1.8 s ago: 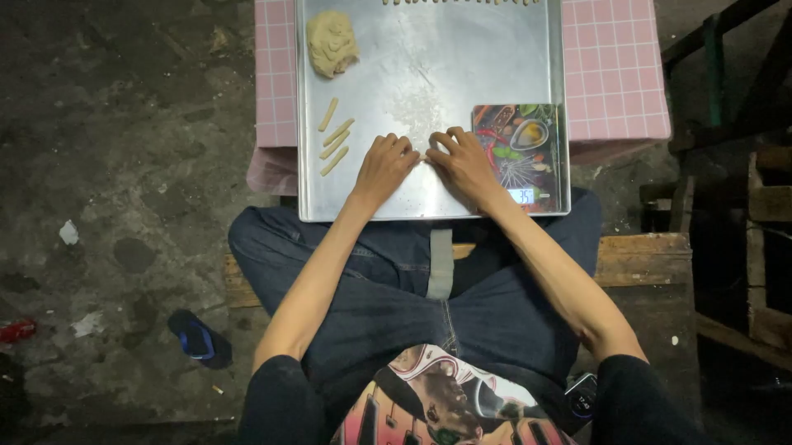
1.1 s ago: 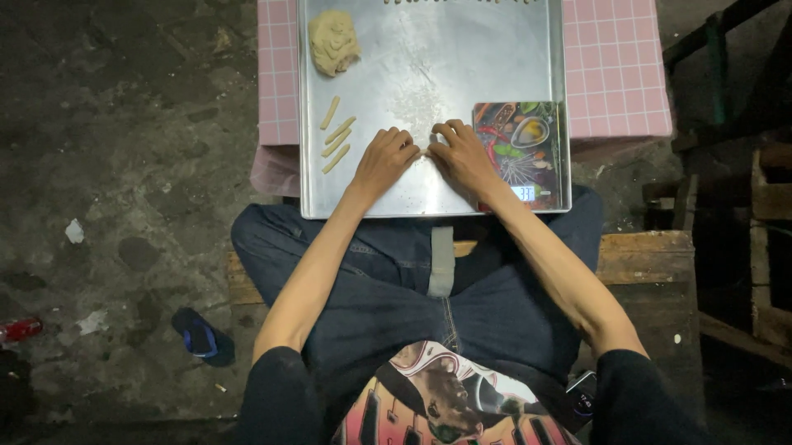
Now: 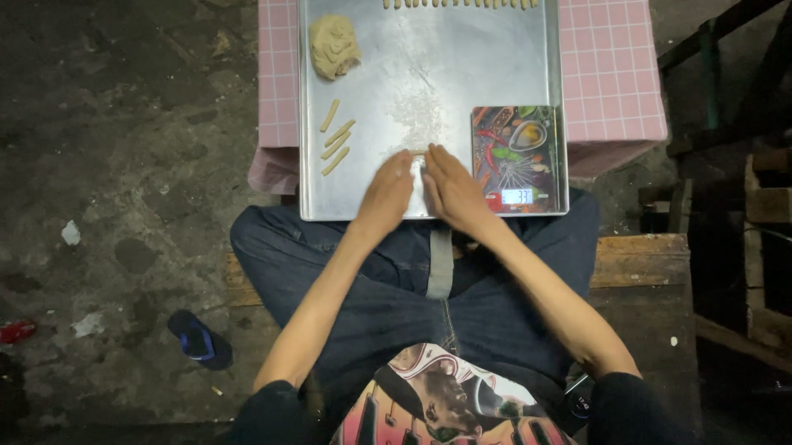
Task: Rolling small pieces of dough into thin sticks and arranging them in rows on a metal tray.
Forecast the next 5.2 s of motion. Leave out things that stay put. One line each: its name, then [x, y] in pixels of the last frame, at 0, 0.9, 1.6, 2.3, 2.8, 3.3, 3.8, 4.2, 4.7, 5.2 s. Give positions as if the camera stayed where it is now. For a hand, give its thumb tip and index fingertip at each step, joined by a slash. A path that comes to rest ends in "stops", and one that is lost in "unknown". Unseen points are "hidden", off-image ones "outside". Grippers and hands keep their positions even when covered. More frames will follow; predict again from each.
left hand: [412, 176]/[413, 156] [411, 193]/[415, 153] [450, 111]/[430, 81] [426, 180]/[424, 144] [413, 169]/[412, 164] [420, 160]/[416, 161] [414, 157]/[410, 158] [406, 157]/[403, 157] [405, 166]/[405, 150] [414, 140]/[415, 101]
right hand: [425, 176]/[425, 155] [401, 189]/[419, 155] [454, 188]/[459, 160] [438, 181]/[443, 168] [431, 163]/[429, 159] [425, 160]/[424, 161] [426, 156]/[424, 158] [419, 155]/[418, 157] [425, 163]/[423, 148] [395, 130]/[417, 105]

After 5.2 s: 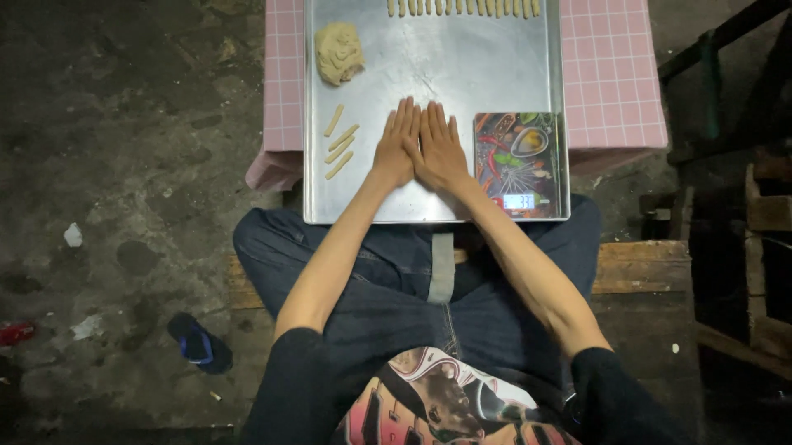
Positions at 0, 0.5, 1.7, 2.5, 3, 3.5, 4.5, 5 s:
thin dough stick: [420, 161] [420, 160] [433, 159] [426, 156] [421, 154] [423, 138] [428, 154] [426, 106]
left hand: [419, 147]/[420, 109] [420, 208]/[419, 164] [433, 160]/[429, 160] [417, 156]/[418, 115] [419, 203]/[418, 160] [455, 163]/[431, 128] [460, 191]/[437, 158] [451, 96]/[434, 70]
right hand: [400, 136]/[421, 112] [413, 202]/[426, 170] [435, 162]/[435, 162] [401, 145]/[419, 124] [410, 193]/[426, 166] [471, 200]/[476, 167] [514, 226]/[515, 192] [521, 227]/[522, 195]

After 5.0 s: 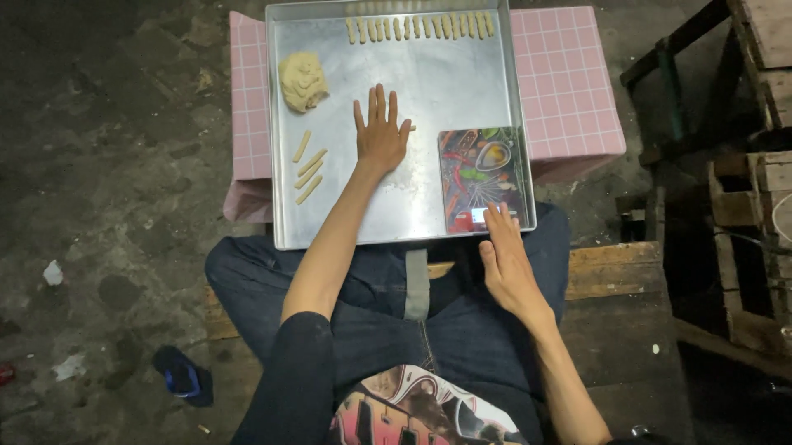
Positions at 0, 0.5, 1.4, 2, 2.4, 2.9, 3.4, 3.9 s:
thin dough stick: [389, 129] [390, 170] [387, 156] [383, 135] [385, 148] [382, 154] [385, 158] [388, 179]
left hand: [411, 119]/[394, 94] [419, 197]/[402, 163] [435, 173]/[418, 142] [432, 125]/[411, 98] [433, 155]/[416, 126] [429, 167]/[414, 135] [432, 173]/[415, 143] [394, 228]/[385, 192]
right hand: [481, 243]/[481, 211] [466, 246]/[466, 214] [474, 244]/[475, 214] [477, 244]/[478, 214] [481, 244]/[482, 214] [468, 248]/[470, 216] [468, 242]/[471, 212] [391, 226]/[404, 197]

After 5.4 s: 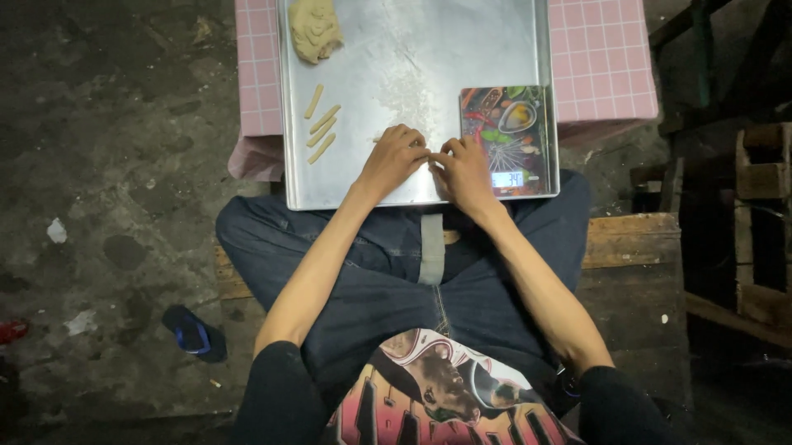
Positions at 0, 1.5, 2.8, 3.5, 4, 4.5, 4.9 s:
thin dough stick: [413, 150] [416, 148] [408, 152] [406, 152] [420, 146] [426, 167] [429, 165]
left hand: [428, 158]/[427, 156] [411, 155]/[416, 143] [421, 185]/[414, 155] [378, 156]/[379, 154] [400, 129]/[401, 120] [422, 148]/[419, 140] [428, 155]/[428, 145]
right hand: [433, 170]/[431, 163] [431, 154]/[431, 155] [431, 154]/[433, 156] [433, 152]/[435, 152] [441, 146]/[437, 135] [434, 151]/[438, 145] [433, 148]/[430, 147]

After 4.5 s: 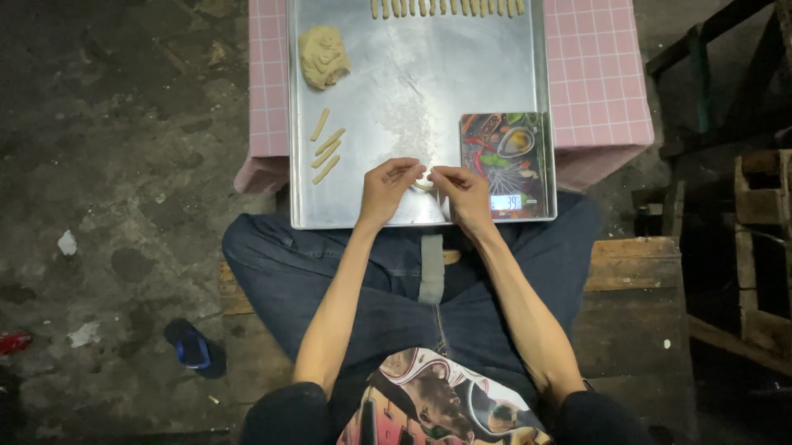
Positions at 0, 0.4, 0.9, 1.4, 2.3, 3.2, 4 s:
left hand: [419, 168]/[418, 160] [426, 175]/[426, 166] [430, 182]/[432, 170] [431, 182]/[434, 168] [424, 173]/[420, 163] [427, 177]/[425, 166] [429, 182]/[428, 170]

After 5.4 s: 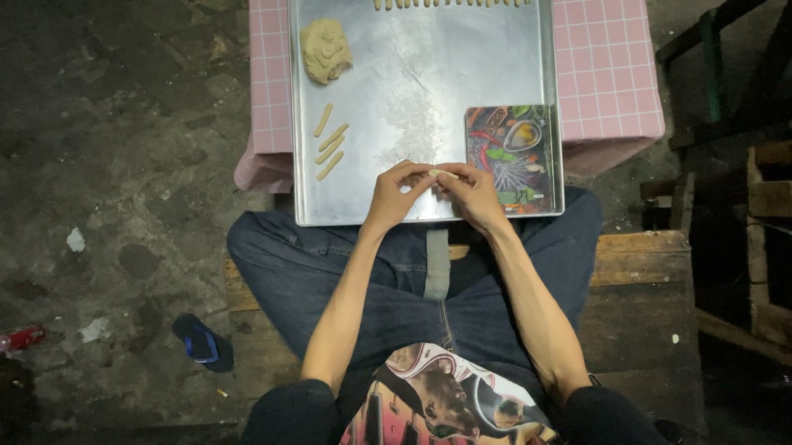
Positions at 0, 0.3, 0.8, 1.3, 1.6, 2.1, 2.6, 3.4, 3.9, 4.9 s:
thin dough stick: [436, 173] [437, 174] [437, 172] [432, 171] [428, 173] [422, 175] [417, 174] [409, 173] [405, 168] [429, 173]
left hand: [435, 178]/[436, 166] [431, 178]/[432, 171] [428, 174]/[429, 166] [430, 177]/[433, 164] [432, 177]/[433, 163] [433, 178]/[434, 166] [431, 175]/[432, 167] [420, 171]/[424, 167] [415, 165]/[423, 161] [433, 178]/[433, 164]
right hand: [437, 174]/[435, 166] [437, 177]/[435, 167] [436, 176]/[439, 162] [446, 171]/[444, 164] [443, 171]/[443, 161] [436, 174]/[435, 166] [458, 161]/[455, 161] [328, 40]/[326, 37] [358, 65]/[314, 35] [439, 176]/[437, 165]

